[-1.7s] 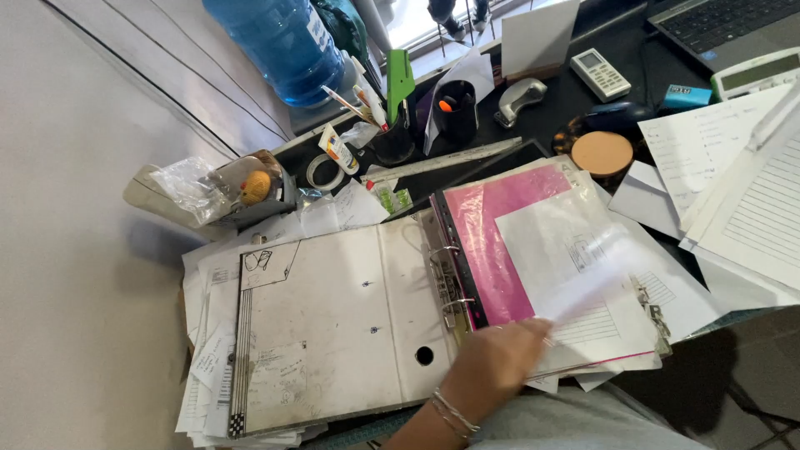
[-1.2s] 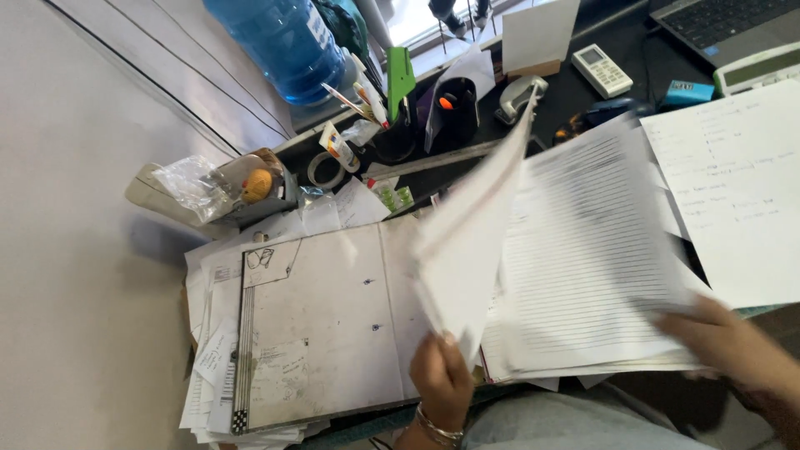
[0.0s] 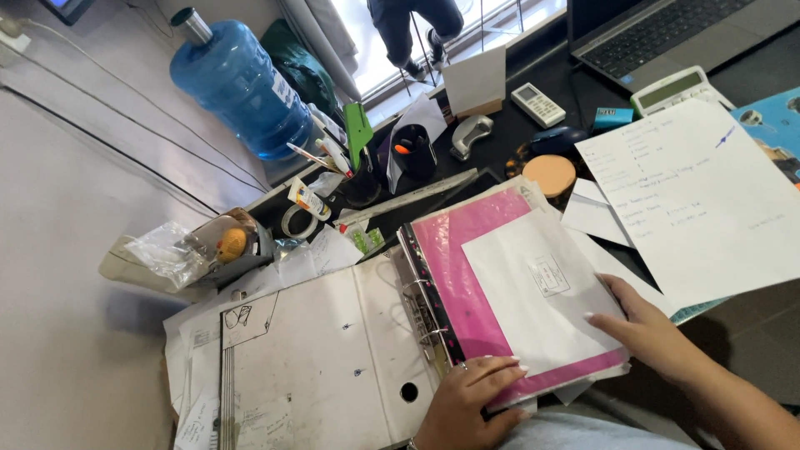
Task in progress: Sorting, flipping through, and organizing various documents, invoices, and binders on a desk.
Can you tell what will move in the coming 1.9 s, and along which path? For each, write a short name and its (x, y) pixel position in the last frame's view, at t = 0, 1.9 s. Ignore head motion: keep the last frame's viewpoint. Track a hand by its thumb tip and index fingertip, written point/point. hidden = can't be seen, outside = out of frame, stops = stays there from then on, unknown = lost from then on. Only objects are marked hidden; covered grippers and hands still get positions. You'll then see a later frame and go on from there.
left hand: (531, 413)/(526, 372) (516, 422)/(511, 382)

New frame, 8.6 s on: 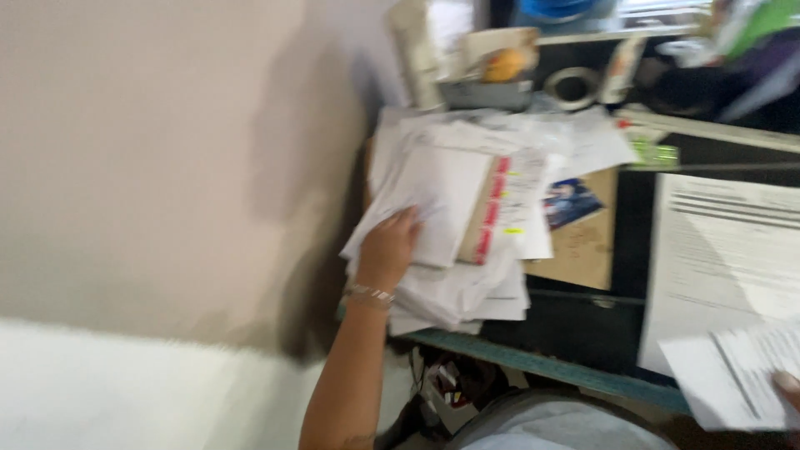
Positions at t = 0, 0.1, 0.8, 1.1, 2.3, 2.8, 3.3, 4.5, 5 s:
small FACTURA invoice: hidden (756, 366) outside outside (791, 268) (791, 268) (791, 268) hidden hidden
small handwritten note: (406, 206) (401, 202) (763, 368) outside (761, 309) (761, 309) (761, 309) hidden hidden
folded white paper: (448, 206) (448, 206) (448, 206) (448, 206) (457, 204) (453, 205) (652, 192) outside outside
brown paper bag with red stripe: (485, 210) (485, 210) (485, 210) (485, 210) (485, 210) (485, 210) (485, 210) (485, 210) (449, 187)
left hand: (419, 228)/(412, 209) (413, 222)/(415, 208) outside outside (496, 247)/(472, 219) (490, 236)/(458, 217) (588, 238)/(587, 259) (582, 261)/(567, 228) (462, 220)/(448, 196)

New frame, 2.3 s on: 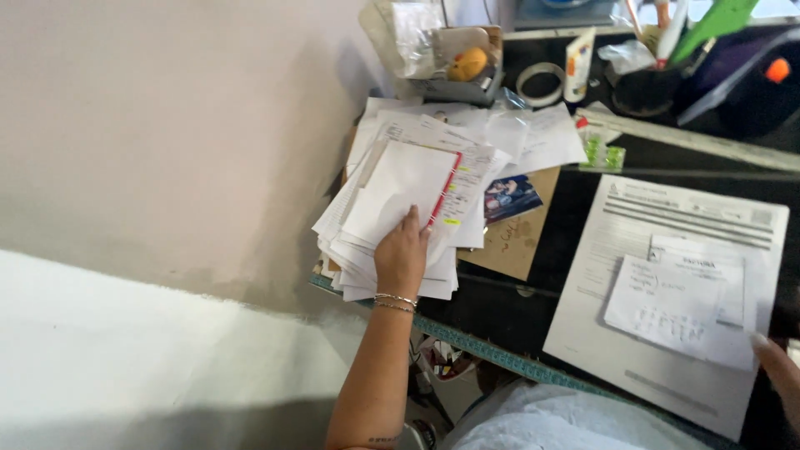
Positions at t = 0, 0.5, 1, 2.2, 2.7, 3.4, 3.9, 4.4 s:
folded white paper: (400, 191) (398, 192) (522, 193) (674, 300) stops
brown paper bag with red stripe: (445, 190) (445, 190) (445, 190) (445, 190) (384, 177) (616, 245) (701, 315) (701, 315)
left hand: (431, 232)/(414, 206) (429, 222)/(404, 203) (465, 229)/(470, 247) (487, 249)/(479, 219) (396, 206)/(387, 184) (506, 241)/(523, 236) (619, 312)/(636, 314) (688, 362)/(659, 251)

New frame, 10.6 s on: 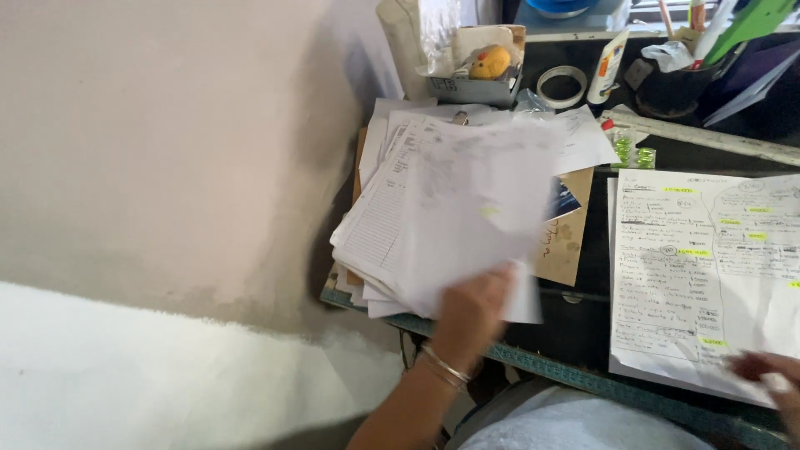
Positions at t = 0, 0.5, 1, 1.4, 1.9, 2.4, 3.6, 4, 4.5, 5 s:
work order form with one yellow highlight: (478, 219) (597, 270) (567, 236) (529, 223) (468, 249) (451, 266) (443, 274) (448, 275) (448, 281) (450, 273)
stack of printed work order forms: (375, 225) (375, 225) (375, 225) (368, 218) (380, 181) (428, 155) (408, 247) (415, 245) (409, 258) (410, 257)
left hand: (518, 284)/(519, 276) (503, 308)/(496, 274) (378, 240)/(343, 216) (381, 239)/(341, 215) (380, 244)/(353, 224) (391, 271)/(379, 276) (384, 263)/(355, 231) (386, 262)/(353, 226) (372, 278)/(348, 248) (388, 296)/(386, 273)
right hand: (763, 380)/(735, 352) (660, 326)/(658, 309) (604, 264)/(601, 244) (602, 263)/(605, 250) (515, 252)/(527, 234) (491, 271)/(527, 226) (456, 191)/(456, 161) (457, 185)/(458, 147) (465, 223)/(457, 175) (490, 209)/(510, 184)

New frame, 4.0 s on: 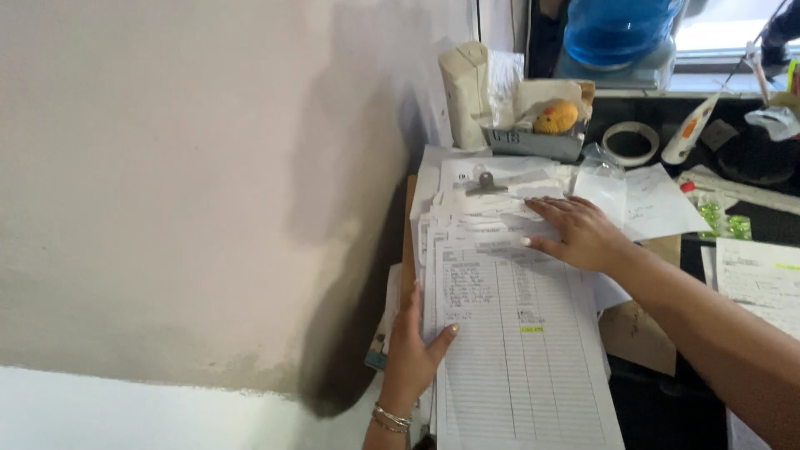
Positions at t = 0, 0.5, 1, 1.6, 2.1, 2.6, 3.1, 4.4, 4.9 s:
work order form with one yellow highlight: (522, 344) (524, 352) (533, 347) (546, 349) (548, 341) (548, 344) (550, 335) (580, 335) (630, 276)
stack of printed work order forms: (506, 319) (502, 335) (511, 338) (524, 339) (527, 332) (527, 335) (524, 326) (546, 337) (603, 272)
left hand: (453, 326)/(414, 282) (437, 344)/(406, 305) (465, 373)/(452, 339) (478, 390)/(473, 386) (442, 307)/(426, 299) (482, 264)/(441, 212) (462, 267)/(418, 231) (545, 349)/(540, 301) (530, 323)/(522, 322)
right hand: (528, 241)/(525, 199) (540, 285)/(529, 231) (582, 275)/(597, 246) (590, 325)/(576, 321) (588, 317)/(588, 307) (598, 324)/(609, 325) (596, 315)/(589, 312) (631, 317)/(630, 301) (692, 287)/(723, 223)

